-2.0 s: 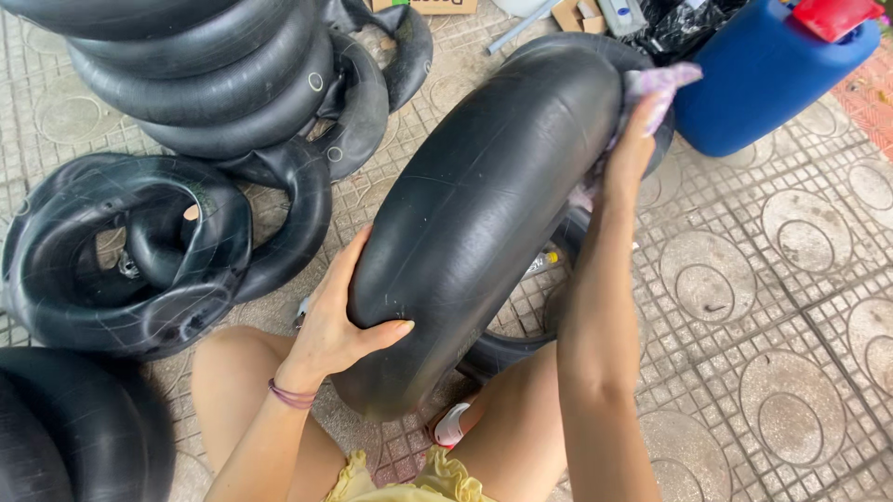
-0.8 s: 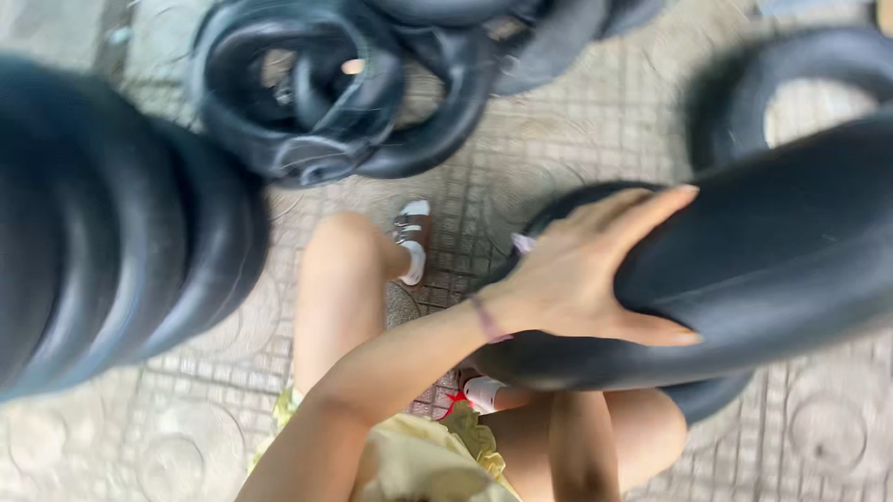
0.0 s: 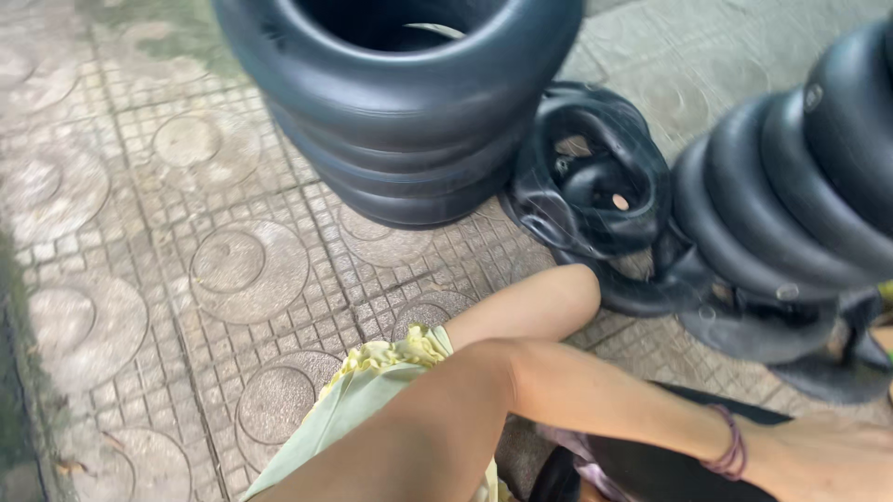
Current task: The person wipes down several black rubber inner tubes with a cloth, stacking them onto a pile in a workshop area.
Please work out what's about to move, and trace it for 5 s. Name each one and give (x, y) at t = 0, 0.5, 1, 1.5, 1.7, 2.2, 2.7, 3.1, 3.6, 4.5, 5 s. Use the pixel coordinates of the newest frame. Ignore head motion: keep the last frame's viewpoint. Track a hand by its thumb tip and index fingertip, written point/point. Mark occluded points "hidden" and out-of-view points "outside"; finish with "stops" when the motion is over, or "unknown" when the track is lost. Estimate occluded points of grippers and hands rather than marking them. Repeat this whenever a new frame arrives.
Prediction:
large inflated black inner tube: (698, 453) (583, 63) outside outside outside outside (439, 84) stops
purple and white striped cloth: (579, 460) (791, 241) (584, 34) (596, 56) (629, 65) (699, 142) (721, 225) outside outside (739, 372) (668, 312)
small shiny black inner tube: (651, 475) (651, 475) (651, 475) (651, 475) (651, 475) (651, 475) (651, 475) (651, 475) outside (708, 316) (637, 312)
left hand: outside outside outside/(238, 14) outside outside outside (540, 101)/(512, 29) (741, 438)/(725, 403) (580, 428)/(553, 428) (717, 341)/(767, 268) (680, 264)/(680, 256)
right hand: (848, 302)/(829, 249) (788, 218)/(766, 145) (572, 23)/(595, 8) (603, 32)/(612, 20) (643, 39)/(646, 34) (729, 123)/(735, 117) (780, 220)/(768, 239) outside (605, 491)/outside (737, 363)/(712, 338) (627, 296)/(662, 290)

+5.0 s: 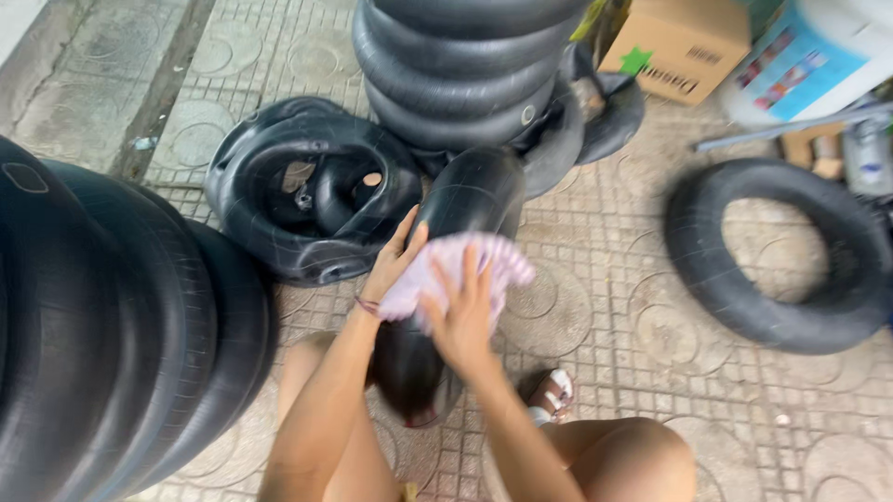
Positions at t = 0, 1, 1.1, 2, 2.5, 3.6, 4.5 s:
purple and white striped cloth: (458, 272) (459, 224) (471, 179) (500, 176) (585, 255) (517, 253) (581, 196)
small shiny black inner tube: (446, 286) (453, 268) (455, 265) (455, 264) (519, 239) (497, 269) (550, 280)
left hand: (421, 234)/(420, 213) (428, 256)/(415, 222) (415, 240)/(419, 231) (411, 227)/(414, 215) (455, 276)/(449, 245) (457, 242)/(457, 220) (522, 253)/(525, 235)
right hand: (424, 298)/(436, 263) (412, 266)/(414, 231) (433, 226)/(443, 188) (492, 183)/(510, 169) (582, 268)/(552, 237) (478, 279)/(497, 247) (566, 204)/(591, 177)

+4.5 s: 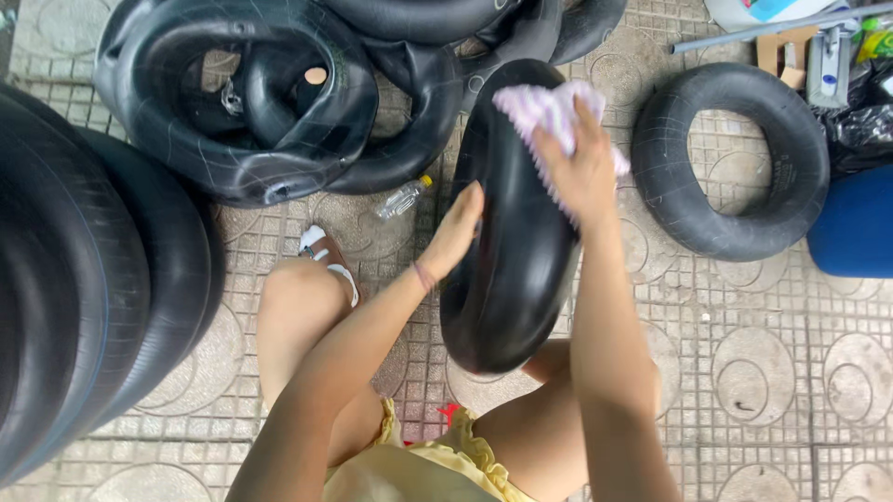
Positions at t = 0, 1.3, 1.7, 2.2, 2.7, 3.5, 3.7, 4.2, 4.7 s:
purple and white striped cloth: (555, 128) (527, 174) (707, 190) (580, 326) (611, 226) (578, 234) (594, 208) (595, 179) (558, 202)
small shiny black inner tube: (513, 220) (459, 285) (516, 261) (510, 271) (508, 272) (558, 258) (576, 224) (586, 204) (560, 208)
left hand: (487, 190)/(490, 170) (463, 207)/(502, 222) (531, 269)/(539, 220) (525, 364)/(514, 260) (498, 349)/(496, 259) (518, 307)/(517, 271) (522, 256)/(538, 230) (566, 197)/(574, 139) (536, 203)/(542, 182)
right hand: (539, 137)/(568, 106) (521, 196)/(547, 152) (656, 207)/(622, 187) (566, 343)/(615, 320) (568, 267)/(591, 220) (512, 265)/(538, 222) (510, 264)/(553, 193) (533, 244)/(555, 177) (633, 202)/(653, 176)

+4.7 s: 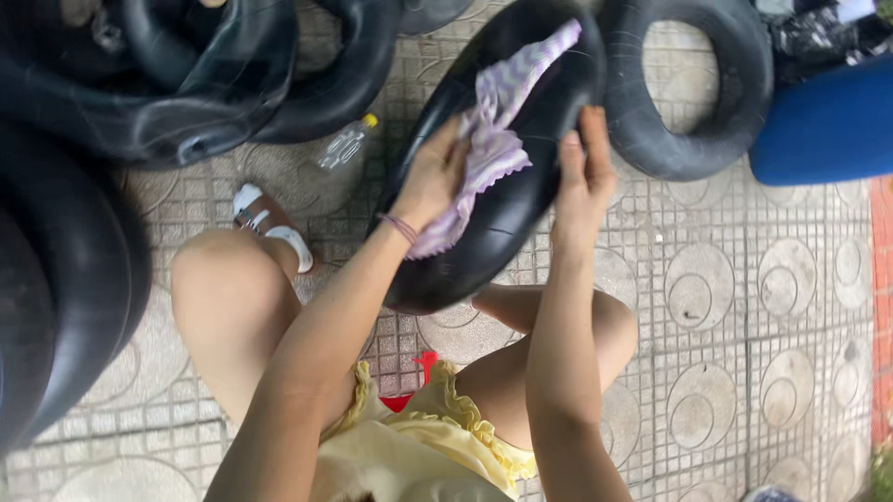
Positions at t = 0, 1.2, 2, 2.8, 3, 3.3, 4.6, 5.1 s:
purple and white striped cloth: (486, 146) (483, 207) (449, 144) (443, 229) (406, 105) (428, 189) (409, 269) (387, 73)
small shiny black inner tube: (488, 153) (460, 136) (439, 198) (408, 161) (416, 177) (409, 190) (419, 192) (414, 201)
left hand: (462, 148)/(467, 124) (513, 264)/(503, 217) (452, 145)/(439, 105) (498, 258)/(488, 210) (460, 102)/(454, 63) (468, 261)/(482, 217) (415, 225)/(422, 193) (410, 97)/(393, 60)
right hand: (563, 142)/(583, 112) (551, 93)/(581, 56) (495, 258)/(558, 210) (499, 233)/(532, 183) (466, 284)/(516, 230) (474, 312)/(513, 263) (530, 205)/(550, 155) (486, 247)/(523, 197)

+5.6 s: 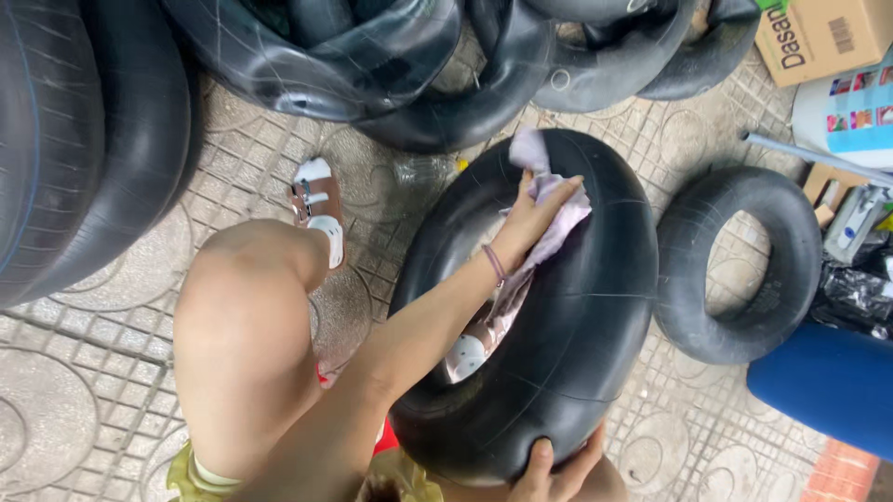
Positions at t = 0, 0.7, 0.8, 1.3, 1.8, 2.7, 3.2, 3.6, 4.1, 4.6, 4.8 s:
purple and white striped cloth: (547, 209) (557, 335) (587, 301) (579, 295) (522, 222) (440, 199) (442, 142) (399, 117) (471, 155) (510, 160) (523, 162)
small shiny black inner tube: (520, 307) (546, 255) (544, 251) (535, 273) (551, 255) (661, 264) (573, 247) (557, 249) stops
red plastic stool: (380, 435) (380, 435) (380, 435) (380, 435) (380, 435) (380, 435) (380, 435) (380, 435) (329, 446) (354, 356) (369, 357)
left hand: (569, 197)/(554, 173) (588, 393)/(616, 365) (611, 368)/(657, 339) (603, 333)/(626, 294) (540, 209)/(535, 202) (458, 152)/(467, 156) (452, 106)/(460, 109) (396, 71)/(410, 74) (458, 120)/(473, 123) (515, 145)/(514, 154) (537, 141)/(536, 149)
right hand: (550, 442)/(600, 421) (573, 384)/(601, 365) (561, 387)/(594, 370) (529, 411)/(569, 391) (534, 396)/(578, 382) (645, 312)/(715, 298) (466, 304)/(501, 269) (406, 309)/(408, 291) (388, 305)/(387, 303) (473, 252)/(476, 254) (446, 287)/(449, 290)

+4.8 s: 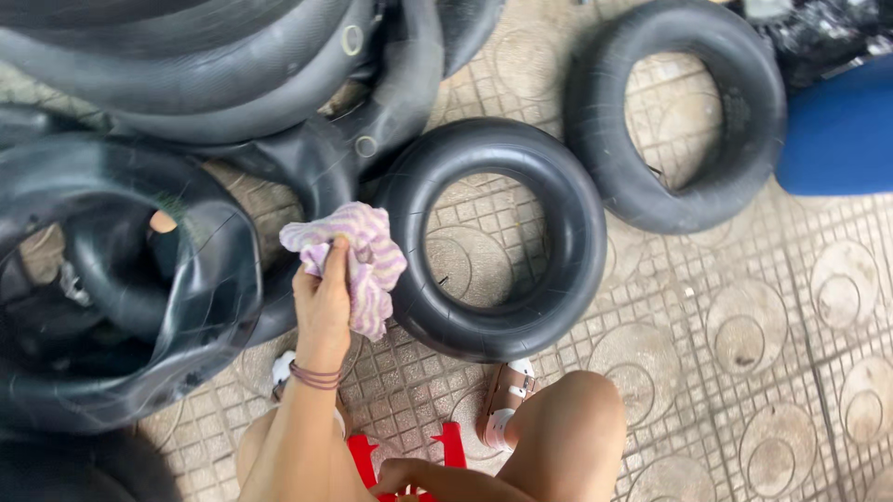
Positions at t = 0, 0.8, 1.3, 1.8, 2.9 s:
purple and white striped cloth: (352, 261) (468, 255) (546, 260) (498, 235) (55, 282)
dull, partly deflated inner tube: (674, 117) (674, 117) (757, 145) (882, 128) (103, 138)
red plastic stool: (407, 467) (472, 425) (472, 425) (472, 425) hidden
left hand: (344, 240)/(356, 237) (448, 265)/(460, 242) (542, 249)/(539, 251) (499, 216)/(497, 219) outside
right hand: (441, 343)/(447, 341) (640, 186)/(687, 169) (650, 176)/(683, 153) outside (145, 0)/(220, 7)

